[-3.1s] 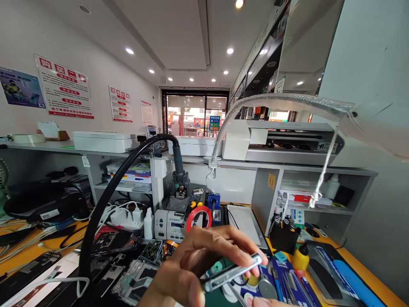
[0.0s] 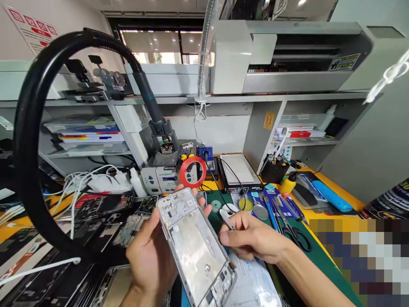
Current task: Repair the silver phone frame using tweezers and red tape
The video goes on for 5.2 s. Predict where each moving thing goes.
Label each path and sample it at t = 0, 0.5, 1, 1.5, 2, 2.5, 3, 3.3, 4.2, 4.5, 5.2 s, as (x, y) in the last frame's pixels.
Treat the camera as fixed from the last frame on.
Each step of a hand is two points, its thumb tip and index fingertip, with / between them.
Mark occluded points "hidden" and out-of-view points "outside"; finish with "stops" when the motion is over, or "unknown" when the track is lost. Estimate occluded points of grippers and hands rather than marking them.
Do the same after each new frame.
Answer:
silver phone frame: (194, 247) (199, 247) (186, 226) (184, 235) (171, 219) (176, 221) (177, 220) (175, 221) (160, 224) (157, 225) (161, 225)
metal tweezers: (228, 222) (226, 226) (227, 231) (224, 241) (233, 238) (213, 236) (217, 239) (215, 239) (218, 247) (217, 244) (211, 244)
left hand: (153, 208)/(181, 190) (174, 204)/(203, 198) (160, 201)/(196, 191) (157, 207)/(199, 196) (149, 195)/(180, 182) (154, 196)/(182, 184) (152, 196)/(189, 188) (150, 196)/(183, 186) (129, 207)/(166, 184) (122, 210)/(162, 186) (128, 204)/(168, 185)
right hand: (218, 233)/(235, 247) (213, 246)/(229, 253) (215, 257)/(226, 262) (211, 267)/(223, 279) (228, 200)/(224, 232) (210, 240)/(207, 240) (205, 252)/(203, 249) (203, 251)/(202, 254) (203, 255)/(202, 263) (203, 254)/(203, 259) (200, 255)/(199, 252)

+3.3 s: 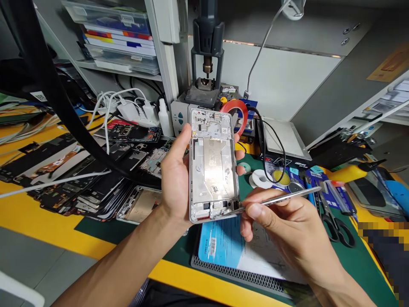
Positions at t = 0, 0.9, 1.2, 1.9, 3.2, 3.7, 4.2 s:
silver phone frame: (213, 164) (202, 158) (200, 157) (198, 162) (207, 163) stops
metal tweezers: (272, 200) (280, 210) (278, 206) (267, 204) (279, 203) (277, 205) (277, 210)
left hand: (188, 123)/(232, 125) (165, 121)/(218, 106) (157, 121)/(215, 104) (162, 120)/(212, 116) (174, 120)/(229, 122) (178, 124)/(223, 124) (176, 121)/(220, 118)
right hand: (248, 207)/(246, 209) (252, 212)/(249, 219) (251, 210)/(250, 216) (248, 210)/(246, 206) (261, 209)/(257, 216) (258, 214)/(254, 204) (264, 215)/(258, 220)

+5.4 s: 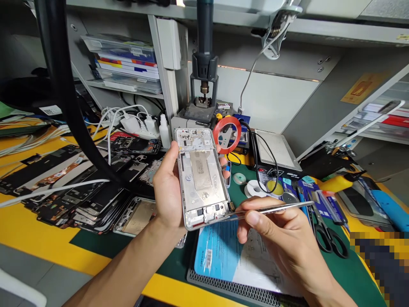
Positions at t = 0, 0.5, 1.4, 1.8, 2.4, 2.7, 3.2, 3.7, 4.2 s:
metal tweezers: (263, 211) (262, 211) (264, 217) (268, 216) (286, 228) (270, 219) (286, 260) (271, 220) (267, 217)
left hand: (179, 142)/(212, 140) (175, 144)/(207, 136) (175, 145)/(208, 140) (175, 147)/(209, 142) (170, 147)/(200, 143) (172, 146)/(202, 143) (170, 149)/(202, 144) (172, 147)/(202, 143) (175, 148)/(207, 148)
right hand: (250, 215)/(248, 207) (244, 221)/(242, 214) (241, 224)/(241, 213) (241, 216)/(238, 215) (247, 224)/(245, 220) (240, 222)/(240, 216) (244, 235)/(237, 227) (241, 222)/(243, 215) (244, 221)/(244, 211)

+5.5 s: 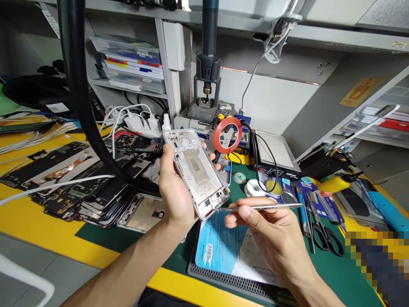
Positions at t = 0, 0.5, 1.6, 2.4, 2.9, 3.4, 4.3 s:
silver phone frame: (196, 172) (196, 171) (201, 174) (204, 176) stops
left hand: (166, 146)/(204, 143) (165, 147)/(204, 143) (175, 148)/(209, 146) (181, 149)/(212, 146) (183, 148)/(212, 149) (181, 148)/(212, 148) (179, 149)/(211, 146)
right hand: (241, 209)/(238, 202) (247, 206)/(243, 202) (246, 212)/(245, 202) (250, 207)/(246, 201) (244, 212)/(240, 206) (248, 208)/(244, 203) (249, 206)/(244, 202)

